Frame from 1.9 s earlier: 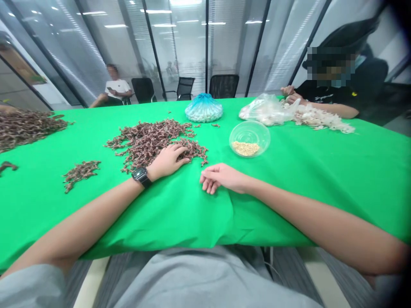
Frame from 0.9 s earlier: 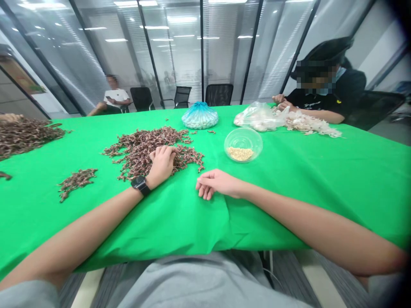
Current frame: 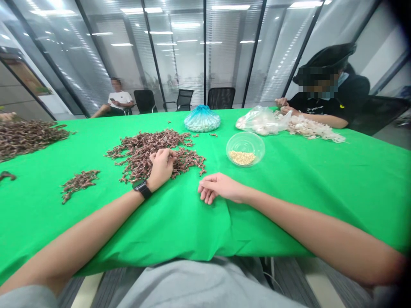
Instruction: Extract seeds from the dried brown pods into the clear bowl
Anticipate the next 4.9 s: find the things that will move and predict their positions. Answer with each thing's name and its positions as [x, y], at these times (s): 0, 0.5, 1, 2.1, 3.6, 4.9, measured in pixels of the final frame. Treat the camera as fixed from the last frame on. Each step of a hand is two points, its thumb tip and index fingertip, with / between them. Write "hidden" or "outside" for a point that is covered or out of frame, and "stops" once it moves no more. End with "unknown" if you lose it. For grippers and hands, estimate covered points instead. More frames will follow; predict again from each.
left hand: [173, 158]/[175, 158] [175, 157]/[176, 157] [180, 160]/[183, 156] [180, 160]/[183, 159] [202, 187]/[203, 183] [200, 186]/[195, 188]
right hand: [196, 183]/[200, 193] [212, 164]/[212, 167] [232, 183]/[231, 180] [236, 183]/[236, 185] [201, 186]/[208, 186] [197, 182]/[204, 192]

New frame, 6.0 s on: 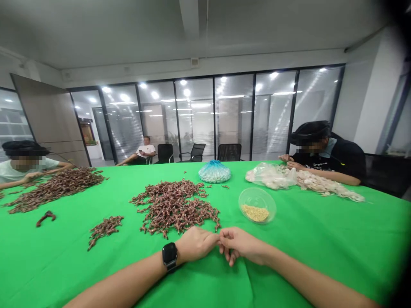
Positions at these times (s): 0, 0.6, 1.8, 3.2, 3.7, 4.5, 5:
left hand: [218, 243]/[216, 244] [218, 244]/[217, 243] [222, 232]/[220, 227] [223, 238]/[217, 233] [222, 239]/[216, 233] [222, 241]/[220, 235] [222, 239]/[224, 239]
right hand: [217, 239]/[221, 246] [217, 240]/[221, 245] [218, 241]/[223, 245] [220, 234]/[224, 240] [222, 229]/[226, 233] [222, 230]/[224, 235] [222, 230]/[223, 235]

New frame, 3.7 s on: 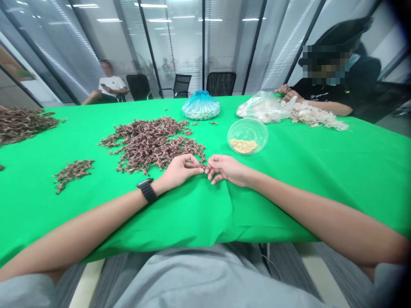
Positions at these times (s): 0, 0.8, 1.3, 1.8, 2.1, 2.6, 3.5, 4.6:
left hand: [205, 171]/[199, 167] [205, 173]/[203, 169] [205, 172]/[207, 172] [203, 171]/[206, 167] [203, 172]/[205, 170] stops

